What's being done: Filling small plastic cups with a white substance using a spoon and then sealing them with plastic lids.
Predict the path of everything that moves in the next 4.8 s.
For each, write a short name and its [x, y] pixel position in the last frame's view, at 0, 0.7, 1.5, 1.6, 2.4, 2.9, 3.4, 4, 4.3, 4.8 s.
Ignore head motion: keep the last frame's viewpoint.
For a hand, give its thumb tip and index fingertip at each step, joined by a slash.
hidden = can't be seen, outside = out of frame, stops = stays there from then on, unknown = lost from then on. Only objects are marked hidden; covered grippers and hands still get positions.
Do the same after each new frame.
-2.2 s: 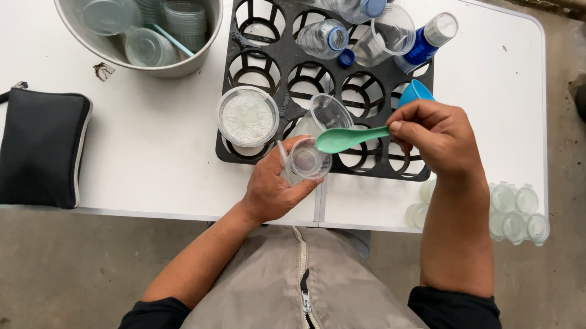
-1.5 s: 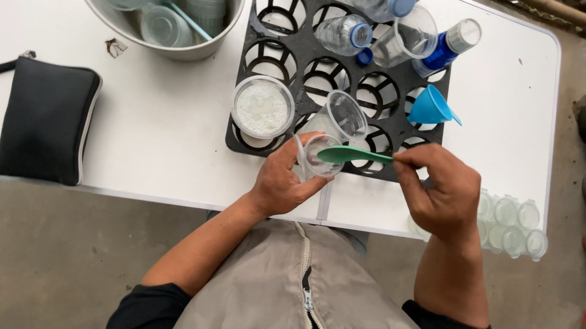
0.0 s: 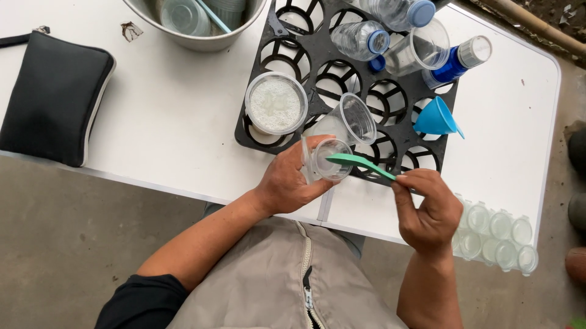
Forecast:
green plastic spoon: [360, 162] [380, 123] [356, 124] [354, 126] [385, 133] [375, 152] [383, 161] stops
small clear cup with hinged lid: [330, 160] [317, 162] [310, 159] [309, 158] [337, 155] [342, 156] [344, 157] [346, 162] stops
left hand: [339, 177]/[333, 138] [326, 181]/[317, 139] [321, 179]/[312, 137] [321, 179]/[310, 137] [346, 176]/[340, 132] [350, 174]/[344, 131] [351, 176]/[347, 133] [354, 180]/[351, 138] stops
right hand: [397, 180]/[400, 181] [423, 126]/[419, 124] [390, 114]/[381, 114] [389, 115]/[383, 115] [432, 130]/[427, 128] [425, 153]/[419, 152] [424, 181]/[422, 182] [418, 190]/[422, 191] stops

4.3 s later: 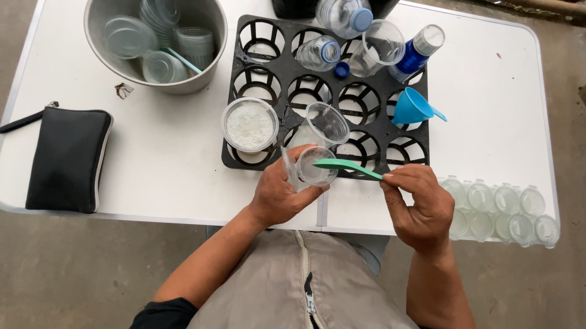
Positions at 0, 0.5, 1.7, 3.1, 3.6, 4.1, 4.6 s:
green plastic spoon: [347, 164] [349, 161] [333, 117] [331, 136] [334, 145] [339, 143] [339, 142]
small clear cup with hinged lid: [315, 167] [314, 165] [301, 166] [306, 169] [323, 172] [323, 174] [298, 179]
tall clear cup with cloudy white liquid: [320, 130] [320, 130] [306, 127] [322, 139] [326, 145] [324, 147] [320, 146]
left hand: [326, 182]/[314, 144] [326, 181]/[313, 144] [311, 184]/[299, 146] [322, 194]/[310, 153] [336, 198]/[328, 155] [334, 196]/[329, 154] [310, 199]/[300, 161]
right hand: [385, 178]/[386, 179] [384, 176]/[387, 175] [372, 114]/[367, 111] [357, 134]/[353, 131] [362, 146]/[360, 144] [369, 144]/[368, 142] [370, 142]/[367, 142]

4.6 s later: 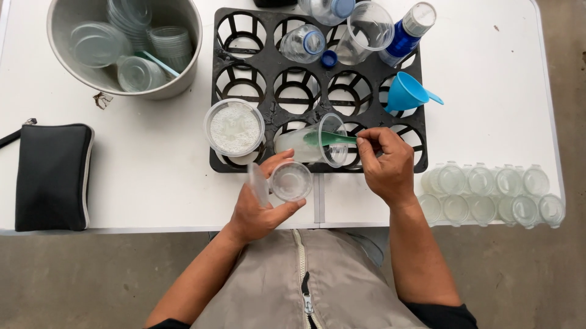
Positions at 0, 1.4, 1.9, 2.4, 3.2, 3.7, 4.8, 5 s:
green plastic spoon: [331, 138] [352, 147] [322, 167] [324, 166] [329, 164] [351, 143] [337, 143] [350, 140]
left hand: [303, 202]/[290, 163] [305, 194]/[292, 156] [308, 189]/[293, 150] [303, 192]/[290, 156] [303, 192]/[292, 156] [296, 188]/[283, 152] stops
right hand: [363, 136]/[360, 136] [397, 140]/[395, 139] [367, 165]/[364, 162] [367, 180]/[369, 177] [366, 177]/[371, 176] [385, 149]/[387, 147] [369, 142]/[368, 139] [384, 139]/[384, 137]

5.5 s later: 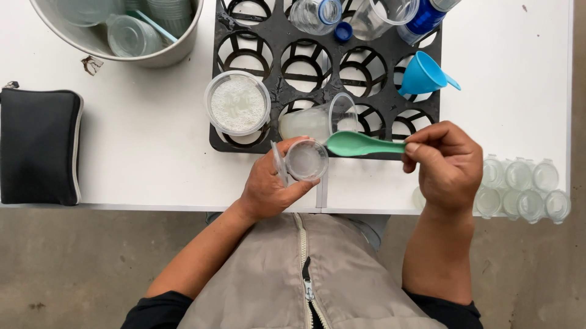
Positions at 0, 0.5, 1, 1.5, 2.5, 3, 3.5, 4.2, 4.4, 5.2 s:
green plastic spoon: [363, 144] [336, 159] [334, 165] [329, 174] [328, 169] [323, 163] [321, 175] [325, 167] [316, 168] [323, 173]
right hand: [413, 147]/[411, 142] [377, 169]/[375, 168] [369, 178]/[369, 185] [362, 183]/[359, 193] [361, 177]/[359, 188] [358, 173]/[356, 183] [351, 183]/[353, 194] [358, 174]/[357, 188] [345, 179]/[348, 187] [352, 182]/[354, 194]

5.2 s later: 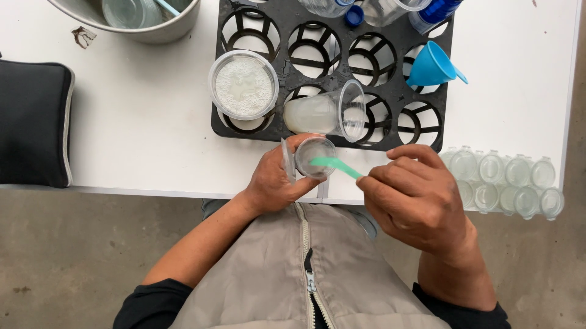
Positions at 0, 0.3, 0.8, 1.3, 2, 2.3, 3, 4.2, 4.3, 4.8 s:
green plastic spoon: [335, 164] [335, 154] [344, 158] [354, 161] [376, 153] [371, 154] [369, 134] [368, 120] [374, 120] [374, 154]
small clear cup with hinged lid: [315, 158] [315, 158] [313, 156] [313, 154] [322, 157] [319, 152] [296, 167] [299, 153] [304, 154] [320, 162]
left hand: [324, 176]/[318, 138] [325, 178]/[319, 139] [322, 176]/[315, 136] [324, 175]/[316, 133] [331, 181]/[323, 135] [328, 179]/[318, 129] [307, 182]/[294, 143] [312, 172]/[297, 130] [316, 173]/[302, 131] [332, 180]/[323, 139]
right hand: [365, 173]/[366, 185] [367, 167]/[364, 179] [385, 176]/[386, 185] [393, 181]/[403, 185] [429, 163]/[432, 157] [427, 156]/[428, 152] [407, 130]/[407, 125] [402, 116]/[398, 115] [413, 115]/[411, 114] [416, 149]/[416, 145]

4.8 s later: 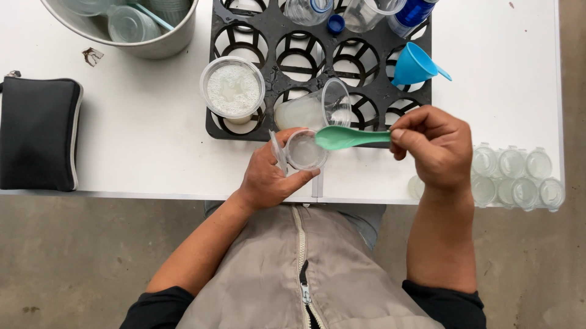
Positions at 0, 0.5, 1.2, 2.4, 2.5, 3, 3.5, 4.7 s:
green plastic spoon: [352, 137] [337, 148] [341, 153] [325, 116] [323, 116] [312, 116] stops
small clear cup with hinged lid: [305, 151] [305, 152] [305, 153] [299, 162] [299, 162] [299, 162] [307, 170] [322, 168]
left hand: [318, 168]/[306, 129] [318, 168]/[306, 131] [318, 169]/[304, 132] [310, 180]/[301, 144] [310, 180]/[302, 145] [310, 180]/[301, 145] [318, 186]/[312, 150] [306, 188]/[304, 142]
right hand: [396, 134]/[395, 130] [376, 160]/[374, 159] [377, 170]/[379, 171] [354, 119]/[356, 119] [353, 120]/[355, 119] [365, 124]/[367, 118] [327, 168]/[323, 158] [338, 167]/[334, 158]

